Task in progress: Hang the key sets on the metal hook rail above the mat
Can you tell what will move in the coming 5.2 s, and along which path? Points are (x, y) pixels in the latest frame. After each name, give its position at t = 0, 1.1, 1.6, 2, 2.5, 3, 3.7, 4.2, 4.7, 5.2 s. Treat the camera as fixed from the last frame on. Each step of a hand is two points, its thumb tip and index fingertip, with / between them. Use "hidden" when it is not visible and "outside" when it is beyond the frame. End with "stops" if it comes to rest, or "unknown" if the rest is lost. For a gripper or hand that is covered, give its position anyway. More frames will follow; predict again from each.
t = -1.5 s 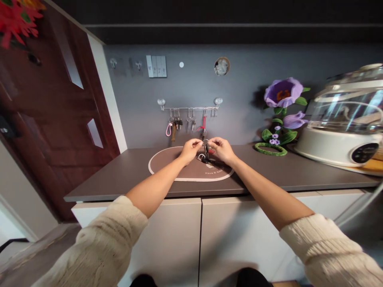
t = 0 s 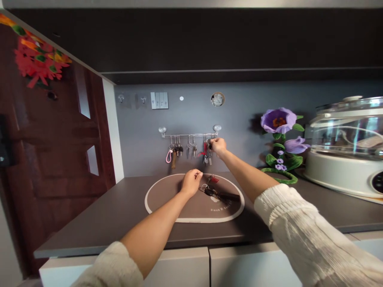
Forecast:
key set with dark leather strap: (214, 193) (214, 193) (214, 193) (208, 192) (205, 188) (200, 178) (201, 177) (204, 175) (211, 174) (215, 156)
left hand: (201, 173)/(203, 177) (202, 174)/(203, 176) (203, 178)/(202, 180) (203, 188)/(201, 190) (199, 177)/(199, 179) (196, 166)/(196, 167) (198, 164)/(197, 166) (201, 166)/(200, 166) (199, 171)/(200, 175) (201, 173)/(202, 179)

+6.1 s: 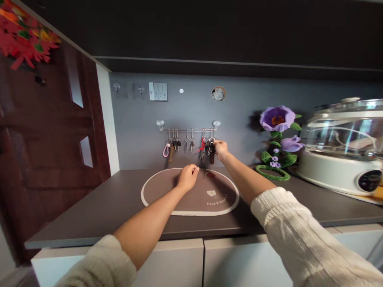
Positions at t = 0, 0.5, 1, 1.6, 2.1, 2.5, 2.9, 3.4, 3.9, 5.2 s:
small key set with red tag: (209, 174) (209, 174) (209, 174) (208, 174) (207, 174) (204, 173) (202, 173) (199, 173) (202, 169) (216, 145)
right hand: (213, 143)/(212, 143) (216, 143)/(215, 143) (212, 160)/(211, 160) (210, 171)/(209, 171) (209, 170)/(210, 172) (205, 167)/(208, 168) (202, 165)/(205, 168) (199, 166)/(201, 168) (202, 164)/(204, 165) (216, 141)/(217, 141)

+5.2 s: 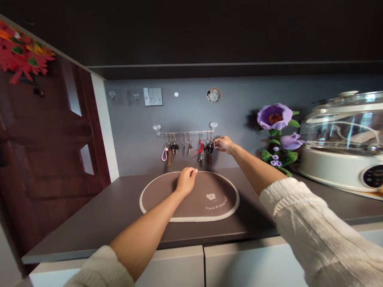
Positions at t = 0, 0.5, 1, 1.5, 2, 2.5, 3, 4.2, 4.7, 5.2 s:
key set with pink loop: (165, 154) (165, 154) (165, 154) (165, 154) (165, 154) (168, 148) (167, 138) (183, 181) stops
key set with tan patterned strap: (169, 155) (169, 155) (169, 155) (169, 155) (169, 155) (171, 148) (170, 138) hidden (174, 189) (174, 189)
key set with dark leather strap: (210, 149) (210, 149) (210, 149) (210, 149) (210, 149) (208, 145) (210, 137) (193, 178) stops
key ring with black and silver keys: (204, 152) (204, 152) (204, 152) (204, 152) (204, 152) (205, 148) (207, 141) hidden hidden hidden
small key set with red tag: (214, 147) (211, 146) (211, 146) (211, 146) (211, 146) (210, 143) (213, 134) hidden hidden hidden
key set with red cord: (200, 147) (200, 147) (200, 147) (200, 147) (200, 147) (202, 144) (205, 137) (201, 180) (201, 180) hidden
bunch of black-headed keys: (175, 147) (175, 147) (175, 147) (175, 147) (175, 147) (175, 146) (172, 137) hidden hidden hidden
small silver key on ring: (184, 147) (184, 147) (184, 147) (184, 147) (184, 147) (184, 147) (184, 147) (185, 148) (187, 138) hidden
small bunch of silver keys: (190, 147) (190, 147) (190, 147) (190, 147) (190, 147) (190, 147) (190, 147) (190, 147) (192, 136) hidden
left hand: (196, 170)/(198, 175) (196, 171)/(196, 169) (187, 181)/(172, 154) (181, 185)/(166, 160) (178, 154)/(161, 147) (179, 147)/(168, 145) (176, 139)/(167, 135) (187, 186)/(188, 174) (186, 191)/(188, 175) (179, 177)/(179, 170)

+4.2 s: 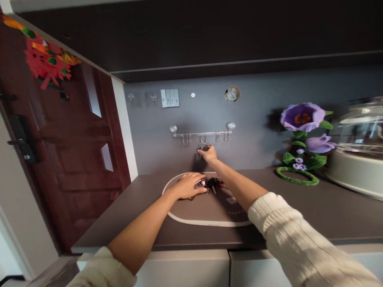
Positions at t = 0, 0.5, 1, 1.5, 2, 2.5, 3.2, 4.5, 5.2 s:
key set with tan patterned strap: hidden (194, 191) (194, 191) (194, 191) hidden hidden hidden (194, 180) (195, 174)
small silver key on ring: (200, 149) (203, 139) hidden hidden hidden hidden hidden hidden hidden
small bunch of silver keys: (205, 148) (209, 138) hidden hidden hidden hidden hidden hidden hidden
left hand: (206, 189)/(206, 176) (205, 194)/(205, 177) (198, 180)/(196, 172) (208, 176)/(197, 182) (182, 168)/(183, 189) (185, 165)/(183, 184) (202, 187)/(197, 189) (194, 172)/(195, 175) (192, 165)/(192, 167)
right hand: (199, 150)/(204, 148) (205, 138)/(205, 139) (210, 168)/(211, 166) (218, 171)/(226, 183) (236, 167)/(239, 188) (231, 165)/(235, 187) unknown

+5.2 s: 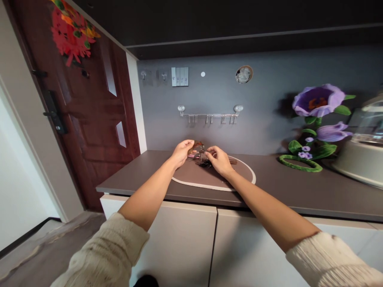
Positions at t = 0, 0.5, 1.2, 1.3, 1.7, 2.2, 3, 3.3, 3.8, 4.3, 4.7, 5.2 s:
key set with tan patterned strap: (197, 148) (200, 147) (200, 149) (199, 151) (198, 159) (195, 157) (183, 131) (182, 131) (183, 133) stops
left hand: (195, 141)/(196, 143) (196, 141)/(198, 142) (193, 146)/(194, 151) (194, 147)/(194, 152) (204, 149)/(204, 151) (201, 146)/(201, 148) (175, 139)/(179, 139) (175, 139)/(179, 139) (176, 140)/(179, 141) (184, 143)/(186, 144) (192, 151)/(194, 152) (192, 154)/(195, 156)
right hand: (207, 153)/(207, 152) (208, 149)/(207, 150) (211, 145)/(209, 148) (212, 145)/(210, 148) (207, 147)/(206, 149) (203, 147)/(204, 150) (192, 121)/(191, 124) (189, 121)/(188, 124) (193, 126)/(192, 127) (200, 132)/(199, 134) (202, 154)/(201, 154) (201, 156)/(202, 156)

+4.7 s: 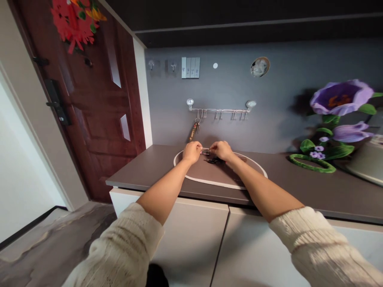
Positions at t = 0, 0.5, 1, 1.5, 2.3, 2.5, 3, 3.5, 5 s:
key set with pink loop: (205, 151) (205, 152) (205, 152) (204, 150) (209, 150) (209, 150) (205, 149) (210, 143) (204, 130)
left hand: (200, 148)/(203, 149) (201, 151)/(203, 152) (201, 151)/(202, 153) (199, 148)/(202, 149) (202, 138)/(203, 138) (203, 138)/(204, 140) (200, 136)/(201, 138) (197, 135)/(199, 139) (191, 135)/(194, 138)
right hand: (210, 151)/(209, 151) (209, 153)/(210, 153) (211, 151)/(211, 154) (210, 147)/(208, 148) (209, 136)/(209, 138) (208, 136)/(209, 139) (205, 139)/(205, 141) (210, 134)/(210, 136) (204, 122)/(203, 124)

